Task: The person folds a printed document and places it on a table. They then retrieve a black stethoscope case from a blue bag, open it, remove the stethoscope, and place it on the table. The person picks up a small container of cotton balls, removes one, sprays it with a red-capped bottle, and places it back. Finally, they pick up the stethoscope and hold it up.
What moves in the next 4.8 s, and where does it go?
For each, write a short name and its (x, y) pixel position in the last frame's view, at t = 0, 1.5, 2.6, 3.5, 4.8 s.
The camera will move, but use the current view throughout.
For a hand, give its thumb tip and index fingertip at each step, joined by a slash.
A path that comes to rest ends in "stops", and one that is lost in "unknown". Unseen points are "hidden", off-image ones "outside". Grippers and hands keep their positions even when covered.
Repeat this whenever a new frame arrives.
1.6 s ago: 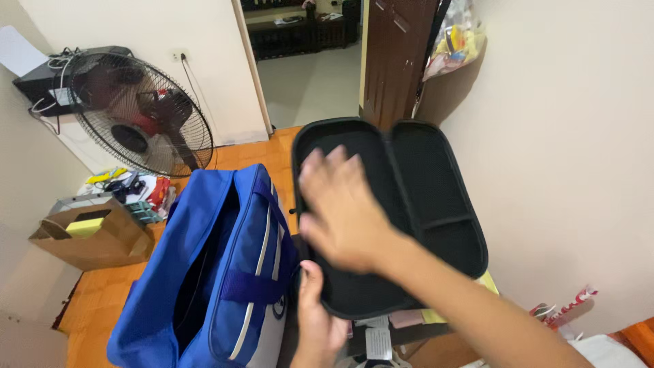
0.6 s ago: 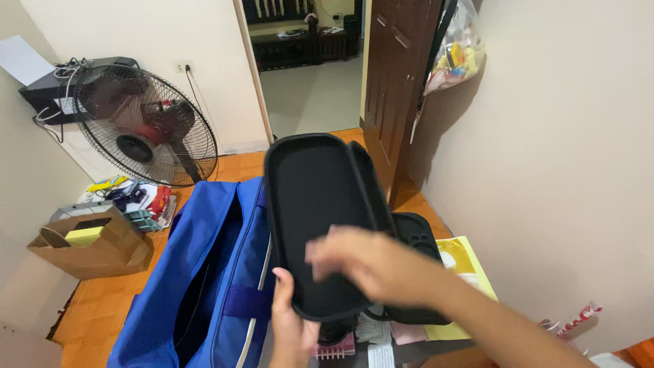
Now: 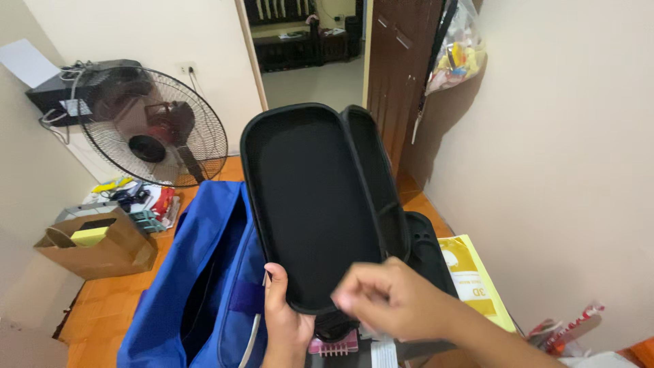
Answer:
black stethoscope case: (325, 208) (333, 204) (363, 215) (364, 235) (373, 209)
left hand: (268, 264)/(294, 240) (335, 252)/(317, 206) (353, 262)/(347, 218) (291, 244)/(293, 209) (310, 245)/(298, 203)
right hand: (351, 304)/(352, 313) (428, 264)/(418, 187) (334, 228)/(335, 172) (454, 214)/(431, 212) (456, 205)/(447, 186)

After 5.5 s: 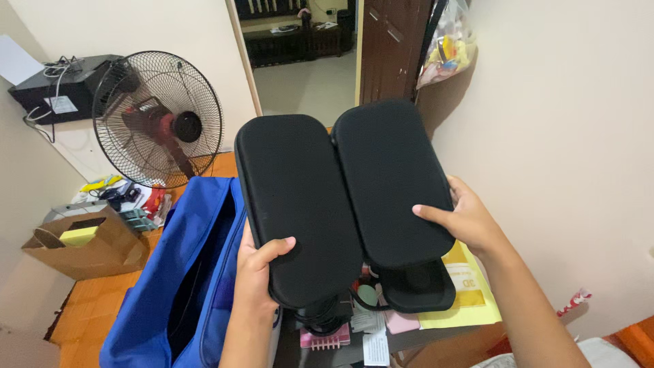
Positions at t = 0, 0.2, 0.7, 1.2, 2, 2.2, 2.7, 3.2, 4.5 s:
black stethoscope case: (345, 199) (342, 201) (339, 204) (338, 206) (345, 204) (350, 199) (331, 192) (395, 184) (360, 205)
left hand: (289, 242)/(276, 200) (291, 245)/(273, 200) (284, 246)/(268, 201) (278, 248)/(265, 204) (282, 251)/(270, 204) (284, 251)/(272, 204) (270, 250)/(254, 205) (348, 295)/(368, 258) (302, 272)/(303, 237)
right hand: (417, 211)/(427, 178) (408, 218)/(430, 171) (419, 223)/(432, 169) (433, 233)/(435, 181) (439, 229)/(430, 206) (443, 216)/(434, 198) (436, 231)/(435, 185) (499, 184)/(458, 179) (419, 236)/(417, 216)

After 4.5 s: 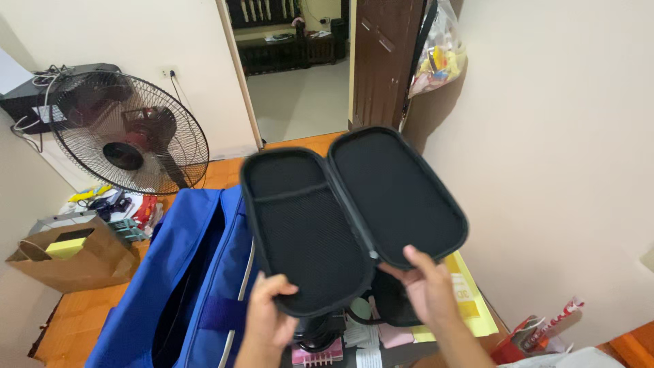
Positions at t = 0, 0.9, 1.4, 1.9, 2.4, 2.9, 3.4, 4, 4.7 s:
black stethoscope case: (349, 217) (275, 220) (288, 225) (335, 236) (337, 233) (347, 232) (342, 234) (339, 237) (358, 251)
black molded case insert: (396, 296) (400, 270) (442, 200) (405, 212) (391, 214) (404, 213) (393, 212) (387, 220) (412, 240)
left hand: (291, 288)/(292, 251) (251, 303)/(248, 260) (260, 315)/(262, 268) (272, 321)/(284, 272) (268, 318)/(295, 284) (266, 315)/(283, 289) (271, 310)/(287, 296) (282, 327)/(277, 272) (286, 335)/(290, 284)
right hand: (410, 248)/(408, 227) (423, 270)/(429, 266) (458, 217)/(453, 214) (436, 211)/(435, 201) (439, 210)/(414, 209) (451, 214)/(447, 185) (456, 248)/(434, 202) (440, 230)/(418, 223) (448, 161)/(426, 166)

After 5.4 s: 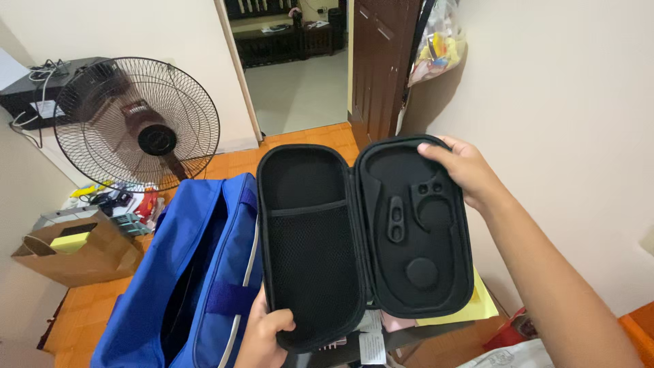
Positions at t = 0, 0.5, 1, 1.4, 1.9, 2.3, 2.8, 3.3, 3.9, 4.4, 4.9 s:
black stethoscope case: (362, 240) (361, 242) (374, 239) (340, 233) (313, 231) (221, 253) (186, 256) (186, 268) (173, 266) stops
black molded case insert: (414, 227) (413, 228) (420, 234) (393, 220) (373, 213) (285, 223) (244, 223) (242, 230) (233, 243) stops
clear cotton ball container: hidden hidden hidden hidden hidden hidden hidden hidden (334, 244) (349, 242) (344, 259)
round pink lid: hidden hidden hidden hidden hidden hidden (320, 219) (320, 219) (320, 219) (349, 223) (357, 224)
left hand: (290, 322)/(290, 266) (293, 330)/(294, 271) (296, 315)/(271, 238) (264, 312)/(243, 248) (227, 319)/(201, 253) (117, 349)/(96, 285) (103, 341)/(85, 301) (75, 362)/(73, 345) outside/(219, 362) (350, 303)/(357, 298) (327, 264)/(320, 249)
right hand: (424, 146)/(416, 143) (380, 177)/(408, 157) (379, 189)/(410, 148) (400, 173)/(400, 167) (396, 184)/(382, 187) (329, 242)/(320, 202) (292, 227)/(287, 200) (300, 201)/(286, 204) (378, 208)/(373, 204) (345, 246)/(348, 217) (354, 250)/(348, 226)

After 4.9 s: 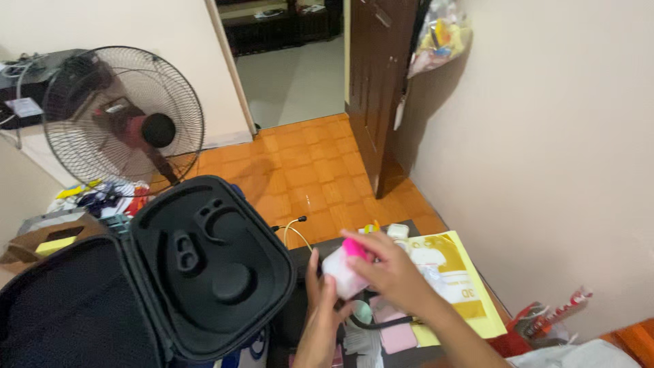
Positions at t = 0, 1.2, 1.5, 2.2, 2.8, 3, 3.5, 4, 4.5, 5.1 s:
clear cotton ball container: (343, 273) (331, 327) (332, 327) (348, 324) (354, 318) (355, 315) (405, 275) (439, 269) (443, 274) (443, 274)
round pink lid: (355, 250) (466, 262) (432, 271) (447, 288) stops
white cotton ball: hidden hidden hidden hidden (370, 300) (402, 282) (445, 273) (415, 279) (382, 286) (318, 299)
left hand: (325, 276)/(318, 257) (307, 294)/(351, 304) (308, 294)/(353, 302) (325, 288)/(354, 315) (327, 285)/(363, 308) (325, 283)/(366, 313) (336, 273)/(377, 290) (330, 277)/(345, 277) (361, 288)/(360, 273) (311, 288)/(326, 287)
right hand: (354, 265)/(347, 237) (473, 254)/(474, 249) (433, 266)/(437, 251) (368, 328)/(355, 304) (377, 311)/(386, 308) (403, 279)/(396, 271) (427, 266)/(429, 264) (450, 263)/(463, 261) (385, 301)/(381, 276) (362, 271)/(347, 268)

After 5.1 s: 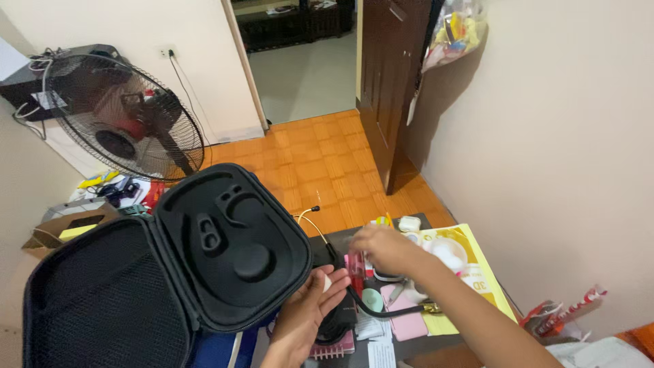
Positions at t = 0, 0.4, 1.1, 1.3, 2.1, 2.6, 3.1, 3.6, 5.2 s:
white cotton ball: (325, 282) (316, 284) (346, 259) (355, 247) (357, 226) (373, 226) (378, 228) hidden hidden
red-capped spray bottle: (356, 271) (354, 275) (417, 207) (439, 216) (443, 257) (426, 269) (437, 264) (443, 255) hidden
left hand: (318, 271)/(333, 271) (309, 274)/(321, 272) (346, 259)/(348, 251) (356, 245)/(355, 239) (359, 224)/(357, 221) (374, 223)/(377, 216) (374, 223)/(378, 218) (373, 214)/(381, 209) (355, 250)/(369, 238)
right hand: (369, 257)/(353, 253) (364, 264)/(357, 264) (424, 207)/(405, 192) (433, 207)/(415, 174) (397, 234)/(400, 189) (385, 247)/(383, 224) (393, 248)/(396, 221) (401, 236)/(406, 224) unknown

